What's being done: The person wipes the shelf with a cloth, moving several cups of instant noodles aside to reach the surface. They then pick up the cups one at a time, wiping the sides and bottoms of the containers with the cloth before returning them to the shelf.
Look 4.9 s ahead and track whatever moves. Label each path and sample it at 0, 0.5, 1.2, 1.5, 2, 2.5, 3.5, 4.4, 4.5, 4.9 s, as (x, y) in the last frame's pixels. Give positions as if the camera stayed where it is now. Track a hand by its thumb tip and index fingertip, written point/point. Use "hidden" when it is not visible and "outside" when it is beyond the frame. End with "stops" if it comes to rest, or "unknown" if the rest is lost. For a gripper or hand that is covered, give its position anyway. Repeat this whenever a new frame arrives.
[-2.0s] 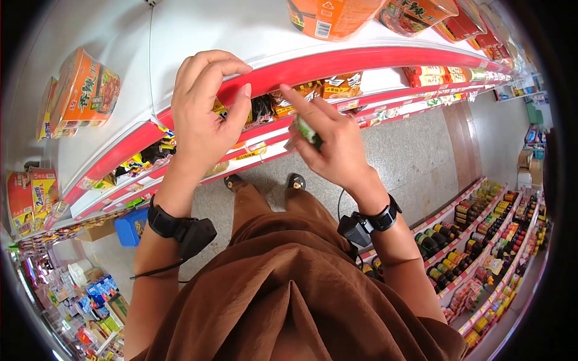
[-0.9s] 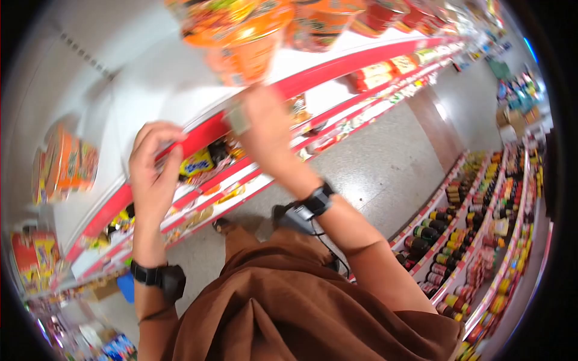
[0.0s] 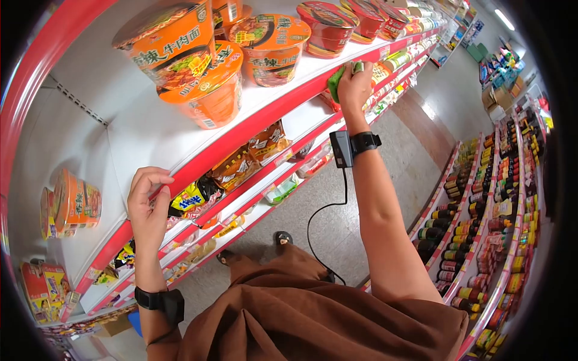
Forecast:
green cleaning cloth: (340, 81) (225, 154) (313, 91) (291, 99) (253, 121) (338, 80) (132, 207) (126, 207) (131, 200) (128, 191)
left hand: (164, 191)/(168, 184) (165, 186)/(168, 176) (184, 193)/(175, 169) (184, 193)/(177, 171) (183, 193)/(176, 170) (174, 196)/(167, 172) (94, 240)/(93, 233) (107, 244)/(105, 237) stops
right hand: (348, 63)/(358, 67) (227, 149)/(228, 141) (278, 100)/(268, 90) (260, 116)/(247, 107) (224, 149)/(210, 139) (308, 79)/(305, 68) (125, 227)/(111, 222) (127, 222)/(109, 219) (133, 213)/(116, 208) (125, 202)/(118, 194)

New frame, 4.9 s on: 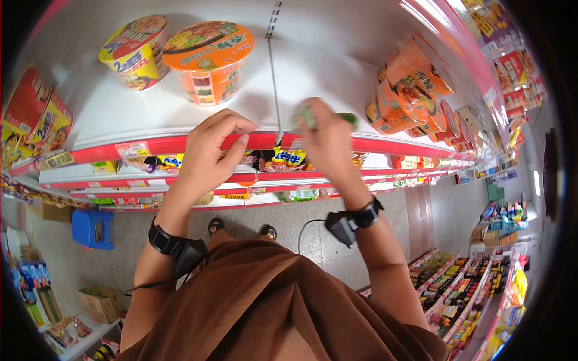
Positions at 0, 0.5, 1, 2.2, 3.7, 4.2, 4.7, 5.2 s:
green cleaning cloth: (325, 119) (356, 104) (300, 95) (317, 52) (268, 52) (280, 69) (271, 46) (283, 71)
left hand: (243, 138)/(247, 130) (243, 137)/(248, 128) (240, 131)/(247, 124) (170, 96)/(170, 80) (171, 97)/(174, 88) (155, 76)/(162, 68) (163, 66)/(172, 61) (165, 68)/(176, 62)
right hand: (303, 121)/(307, 110) (356, 90)/(365, 83) (299, 116)/(301, 95) (301, 59)/(312, 49) (277, 63)/(274, 50) (293, 84)/(284, 67) (280, 55)/(275, 43) (298, 87)/(288, 71)

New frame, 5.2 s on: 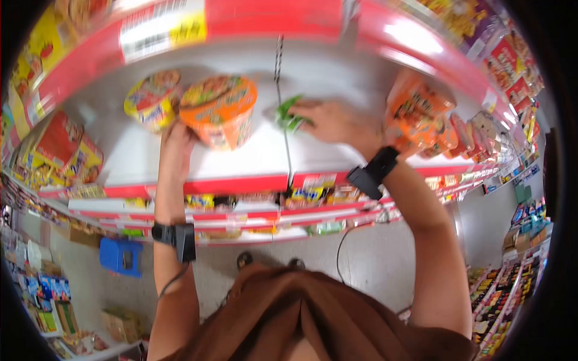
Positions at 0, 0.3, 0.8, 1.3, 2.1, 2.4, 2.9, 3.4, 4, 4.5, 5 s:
green cleaning cloth: (290, 114) (284, 108) (284, 109) (285, 111) (266, 86) (273, 106) (279, 109) (273, 87) (290, 138) (265, 95) (263, 97)
right hand: (305, 128)/(295, 113) (296, 119)/(288, 106) (296, 117)/(285, 103) (298, 122)/(287, 111) (270, 98)/(273, 93) (281, 118)/(281, 110) (286, 120)/(286, 109) (281, 96)/(282, 88) (302, 155)/(291, 136) (276, 102)/(269, 95) (276, 103)/(271, 99)

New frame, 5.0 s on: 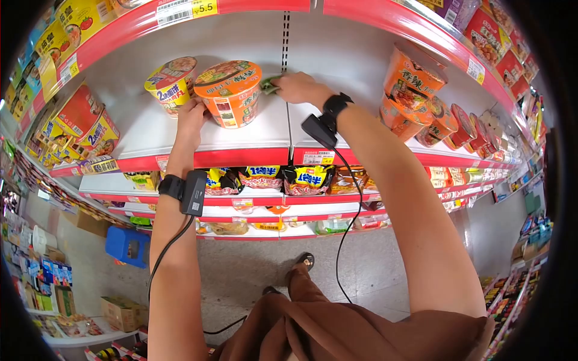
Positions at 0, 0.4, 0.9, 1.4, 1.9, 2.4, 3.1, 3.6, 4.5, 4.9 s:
green cleaning cloth: (270, 85) (280, 101) (275, 76) (301, 123) (287, 83) (296, 98) (281, 78) (290, 112) (269, 113) (254, 105)
orange instant noodle bowl: (229, 93) (229, 93) (229, 93) (229, 93) (229, 93) (229, 93) (229, 93) (229, 93) (203, 94) (145, 142)
left hand: (203, 101)/(209, 96) (203, 101)/(209, 97) (203, 101)/(209, 97) (204, 100)/(209, 100) (204, 101)/(209, 100) (204, 102)/(209, 100) (205, 103)/(210, 100) (206, 104)/(210, 99) (217, 106)/(163, 82) (155, 153)/(132, 134)
right hand: (282, 90)/(278, 87) (290, 107)/(285, 100) (287, 83)/(285, 81) (313, 131)/(306, 120) (297, 89)/(296, 86) (306, 108)/(300, 96) (293, 83)/(290, 80) (303, 121)/(292, 106) (282, 123)/(269, 111) (261, 123)/(251, 104)

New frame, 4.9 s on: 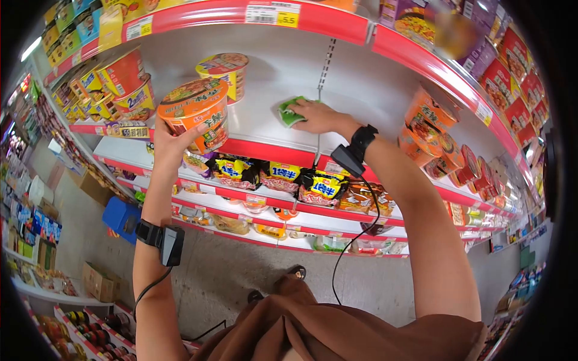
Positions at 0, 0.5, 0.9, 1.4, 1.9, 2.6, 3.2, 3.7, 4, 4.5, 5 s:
green cleaning cloth: (291, 111) (271, 86) (243, 117) (239, 111) (252, 91) (257, 84) (205, 117) (186, 90) (188, 86) (226, 111) (332, 99)
orange instant noodle bowl: (196, 115) (169, 142) (158, 181) (143, 218) (129, 243) (150, 140) (142, 120) (127, 125) (134, 132) (159, 114) (222, 105)
left hand: (205, 126)/(183, 105) (174, 161)/(152, 136) (159, 198)/(142, 175) (149, 238)/(133, 210) (135, 260)/(120, 238) (137, 162)/(139, 139) (123, 142)/(139, 111) (106, 148)/(130, 115) (111, 154)/(131, 127) (131, 132)/(151, 109) (197, 130)/(199, 104)
right hand: (294, 128)/(288, 110) (270, 93)/(275, 89) (245, 128)/(248, 118) (238, 118)/(243, 113) (254, 92)/(256, 89) (261, 89)/(262, 86) (208, 129)/(208, 121) (174, 104)/(179, 92) (178, 97)/(185, 88) (225, 120)/(227, 116) (331, 107)/(332, 102)

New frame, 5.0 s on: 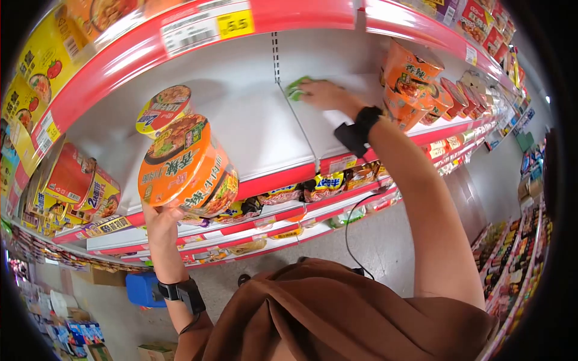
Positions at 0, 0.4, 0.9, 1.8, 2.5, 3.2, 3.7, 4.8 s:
green cleaning cloth: (297, 88) (269, 120) (335, 124) (423, 162) (438, 183) (432, 134) (417, 124) (403, 117)
orange instant noodle bowl: (189, 168) (232, 121) (276, 110) (286, 113) stops
orange instant noodle bowl: (412, 65) (412, 65) (412, 65) (412, 65) (382, 74) (363, 103) (361, 105) (393, 99)
left hand: (178, 211)/(162, 174) (218, 146)/(195, 123) (277, 130)/(254, 102) (397, 117)/(381, 63) (408, 91)/(360, 48) (384, 120)/(342, 80) (377, 124)/(338, 84) (398, 145)/(396, 86)
right hand: (300, 98)/(297, 91) (276, 133)/(267, 128) (347, 126)/(338, 124) (432, 164)/(431, 152) (445, 185)/(444, 174) (440, 128)/(446, 105) (428, 120)/(426, 106) (414, 104)/(412, 104)

